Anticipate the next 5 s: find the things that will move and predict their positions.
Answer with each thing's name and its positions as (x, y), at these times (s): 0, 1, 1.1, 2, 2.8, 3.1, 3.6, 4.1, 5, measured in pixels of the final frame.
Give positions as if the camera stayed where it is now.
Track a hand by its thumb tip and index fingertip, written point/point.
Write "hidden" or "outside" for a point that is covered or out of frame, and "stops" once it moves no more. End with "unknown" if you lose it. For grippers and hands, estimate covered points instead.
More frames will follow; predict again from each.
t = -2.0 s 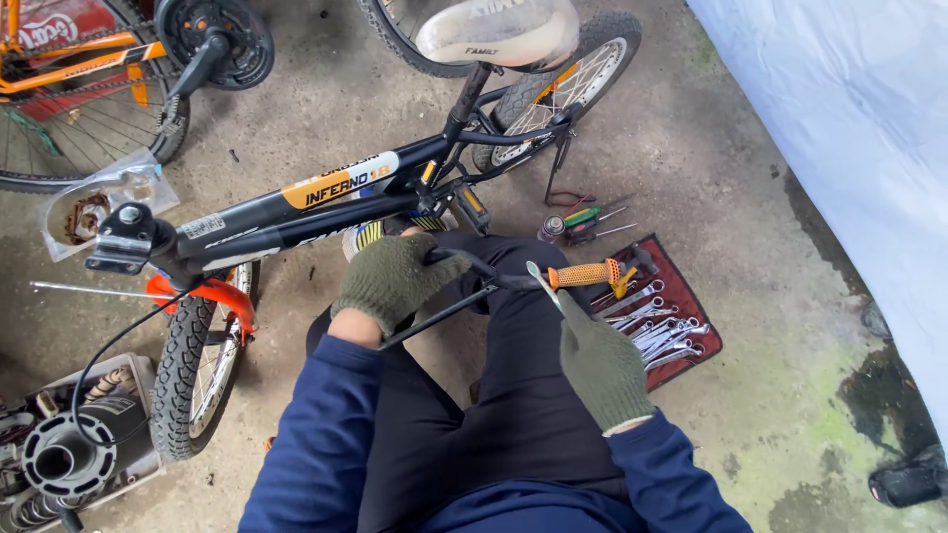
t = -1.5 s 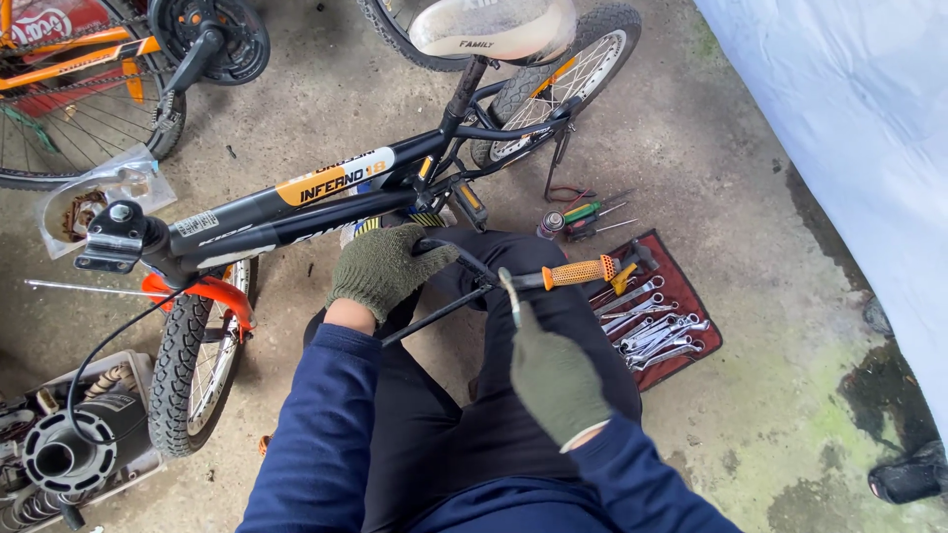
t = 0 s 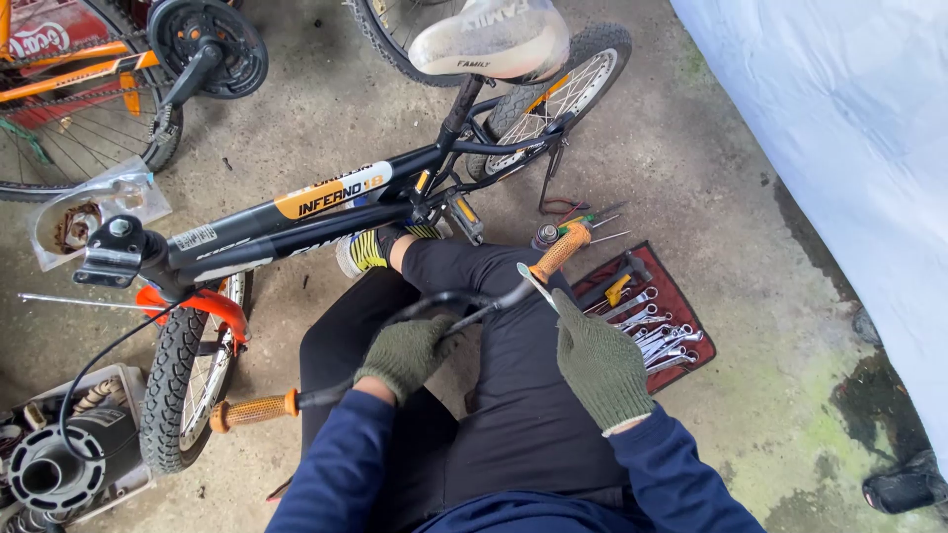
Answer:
white and green toothbrush: (545, 293) (569, 322) (557, 331) (564, 323) (592, 292) (602, 288) (616, 287) (586, 293) (612, 280)
left hand: (448, 347)/(447, 327) (460, 362)/(462, 342) (461, 362)/(461, 343) (461, 355)/(454, 331) (545, 315)/(539, 279) stops
right hand: (567, 326)/(564, 286) (595, 361)/(588, 321) (578, 368)/(575, 329) (584, 365)/(585, 323) (610, 328)/(602, 293) (617, 330)/(615, 300) (632, 323)/(631, 293) (605, 328)/(605, 303) (628, 315)/(632, 295)

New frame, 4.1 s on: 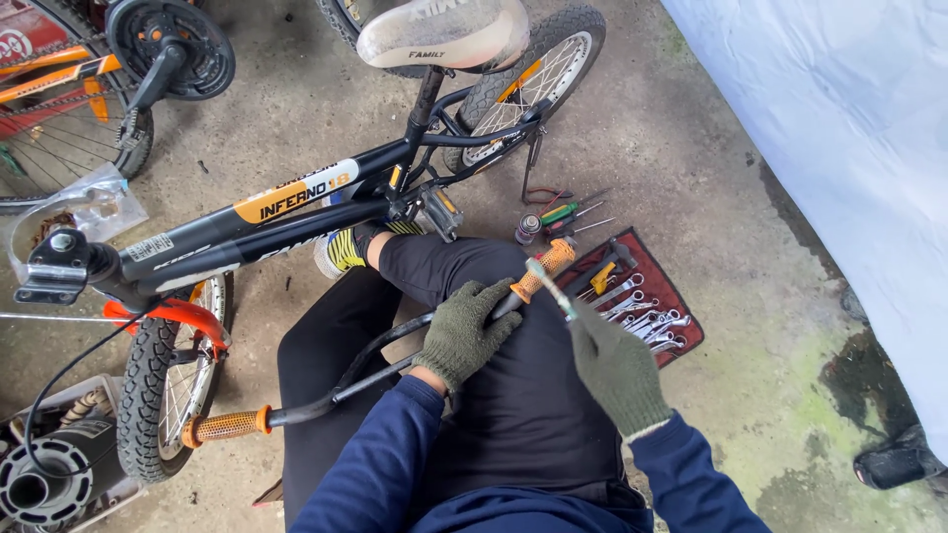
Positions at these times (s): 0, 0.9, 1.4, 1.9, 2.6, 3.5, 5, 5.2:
black handlebar with orange grips: (397, 363) (398, 363) (398, 350) (411, 347) (390, 357) (393, 366) (388, 374) (388, 373)
white and green toothbrush: (557, 293) (581, 279) (556, 302) (510, 294) (461, 309) (496, 294) (513, 298) (463, 334)
left hand: (518, 320)/(509, 282) (519, 319)/(509, 282) (529, 306)/(519, 271) (448, 265)/(469, 239) (388, 260)/(445, 262) (398, 283)/(450, 272) (402, 291)/(452, 276) (396, 303)/(437, 276)
right hand: (577, 328)/(577, 302) (599, 314)/(603, 293) (569, 333)/(573, 306) (529, 320)/(529, 285) (469, 328)/(469, 302) (519, 306)/(500, 281) (521, 320)/(515, 287) (480, 358)/(472, 328)

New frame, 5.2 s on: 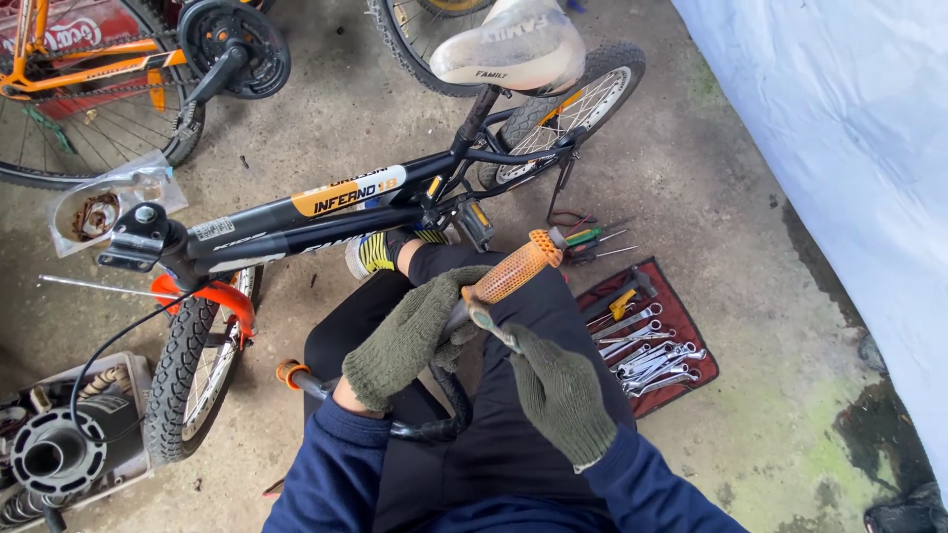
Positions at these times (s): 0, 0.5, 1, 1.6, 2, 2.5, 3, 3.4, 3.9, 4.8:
black handlebar with orange grips: (436, 364) (432, 367) (431, 367) (431, 366) (432, 366) (427, 367) (432, 366) (431, 367) (427, 368) (423, 380)
white and green toothbrush: (502, 335) (558, 299) (533, 308) (559, 292) (553, 289) (498, 329) (545, 298) (546, 292) (517, 315) (636, 260)
left hand: (451, 297)/(487, 276) (463, 293)/(502, 278) (469, 300)/(498, 283) (456, 300)/(492, 281) (451, 295)/(489, 277) (439, 296)/(481, 280) (449, 293)/(490, 278) (443, 289)/(488, 280) (436, 297)/(477, 285) (441, 321)/(472, 300)
right hand: (516, 360)/(512, 330) (561, 315)/(557, 290) (532, 330)/(534, 316) (559, 308)/(560, 284) (545, 309)/(548, 286) (510, 343)/(502, 318) (557, 312)/(541, 285) (543, 313)/(536, 292) (522, 334)/(523, 310) (668, 270)/(674, 239)

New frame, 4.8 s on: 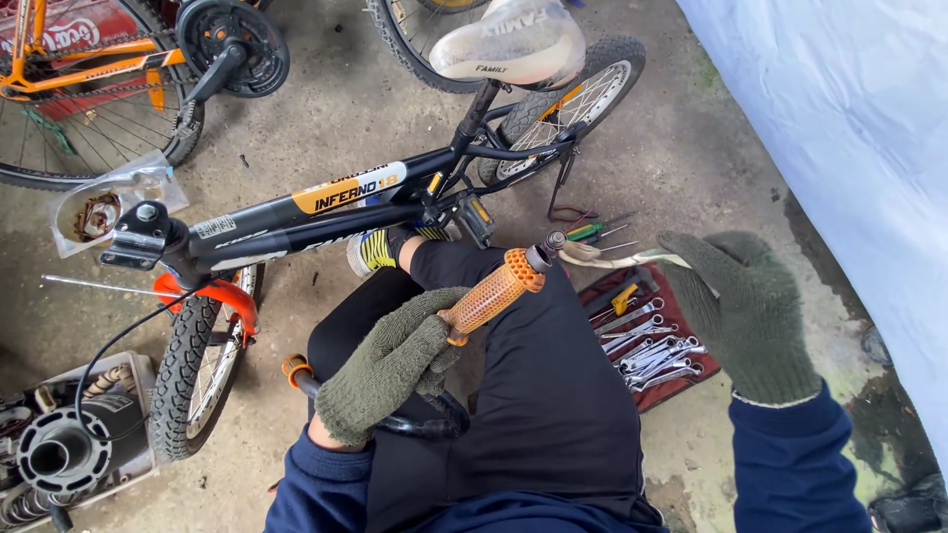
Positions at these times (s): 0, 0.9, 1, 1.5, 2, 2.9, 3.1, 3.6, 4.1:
black handlebar with orange grips: (422, 382) (422, 397) (421, 399) (421, 405) (422, 398) (434, 407) (428, 406) (432, 399) (432, 399)
white and green toothbrush: (634, 259) (636, 288) (618, 291) (628, 282) (640, 272) (660, 336) (687, 325) (665, 327) (679, 323)
left hand: (440, 323)/(471, 302) (477, 347)/(503, 321) (479, 350)/(509, 328) (478, 373)/(501, 343) (484, 351)/(512, 325) (508, 386)/(541, 358) (497, 395)/(525, 360) (501, 385)/(527, 355) (499, 377)/(527, 352)
right hand: (666, 268)/(671, 238) (640, 199)/(647, 261) (617, 265)/(610, 268) (578, 302)/(550, 280) (725, 216)/(684, 175) (784, 221)/(768, 213) (897, 217)/(897, 182) (820, 204)/(799, 193) (870, 199)/(841, 184)

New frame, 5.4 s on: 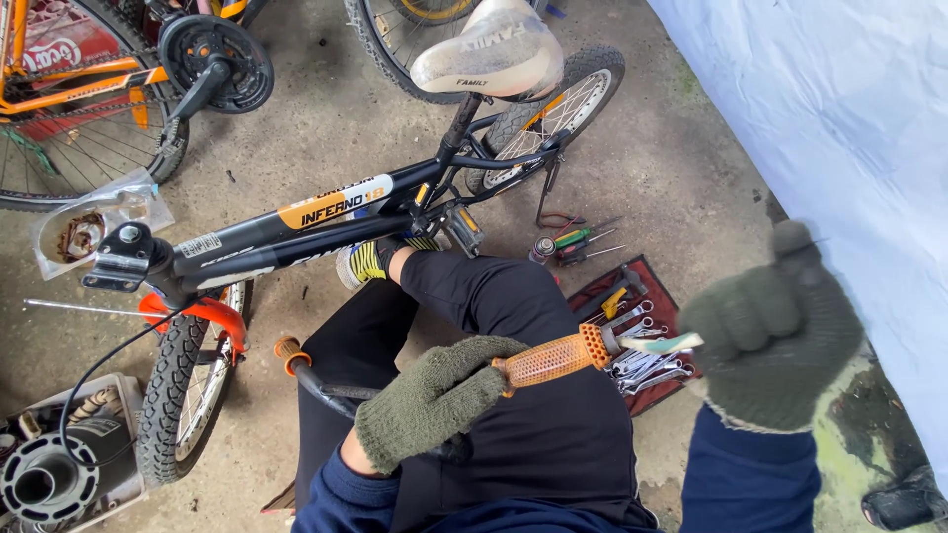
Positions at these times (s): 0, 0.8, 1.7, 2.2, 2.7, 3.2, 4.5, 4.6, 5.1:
black handlebar with orange grips: (427, 403) (432, 404) (431, 404) (428, 401) (422, 401) (427, 401) (444, 395) (445, 397) (431, 415)
white and green toothbrush: (661, 345) (669, 352) (664, 339) (649, 338) (666, 332) (695, 328) (720, 378) (727, 387) (669, 344)
left hand: (498, 378)/(521, 356) (513, 387)/(532, 365) (513, 386)/(535, 357) (513, 380)/(533, 356) (503, 371)/(526, 357) (502, 374)/(526, 357) (536, 407)/(518, 368) (508, 428)/(481, 393) (431, 424)/(400, 405)
right hand: (813, 255)/(783, 239) (794, 251)/(770, 238) (790, 231)/(762, 229) (743, 240)/(712, 234) (813, 228)/(778, 224) (886, 239)/(859, 231) (845, 310)/(825, 298) (839, 326)/(824, 313) (725, 287)/(721, 275)

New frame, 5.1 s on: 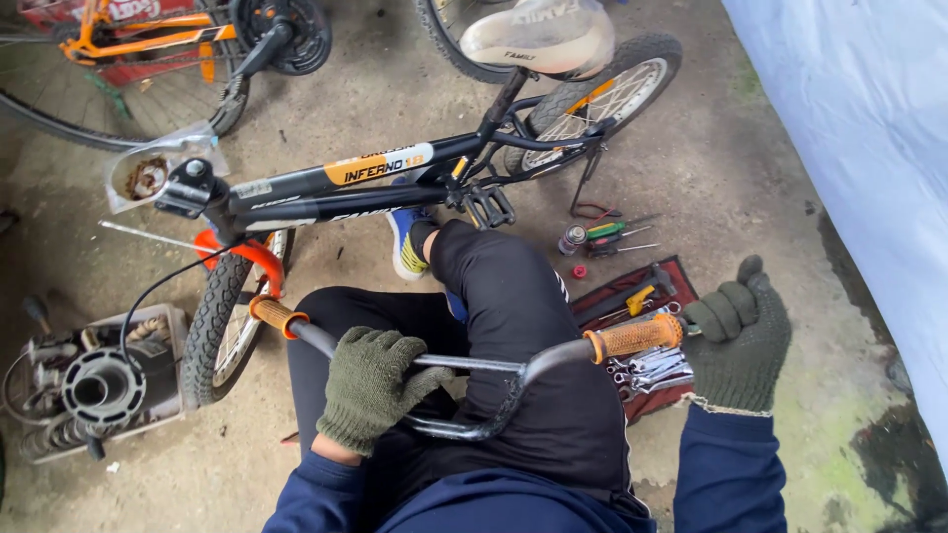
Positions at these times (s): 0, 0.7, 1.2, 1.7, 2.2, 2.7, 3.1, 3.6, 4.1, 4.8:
black handlebar with orange grips: (447, 364) (477, 339) (508, 287) (523, 266) (531, 262) (517, 258) (515, 260) (525, 261) stops
white and green toothbrush: (693, 329) (769, 284) (689, 294) (638, 316) (626, 301) (680, 283) (612, 276) (634, 269) (636, 275) (626, 267)
left hand: (446, 372)/(419, 350) (461, 348)/(438, 332) (509, 295)/(480, 291) (519, 274)/(496, 267) (527, 271)/(506, 261) (510, 266)/(497, 257) (512, 265)/(492, 264) (520, 270)/(510, 255) (516, 260)/(505, 257) (517, 257)/(507, 256)
right hand: (760, 277)/(758, 263) (908, 261)/(907, 254) (790, 293)/(770, 267) (637, 352)/(649, 321) (619, 335)/(630, 314) (676, 341)/(683, 300) (627, 328)/(622, 289) (641, 313)/(641, 281) (649, 321)/(646, 287) (635, 313)/(639, 280)

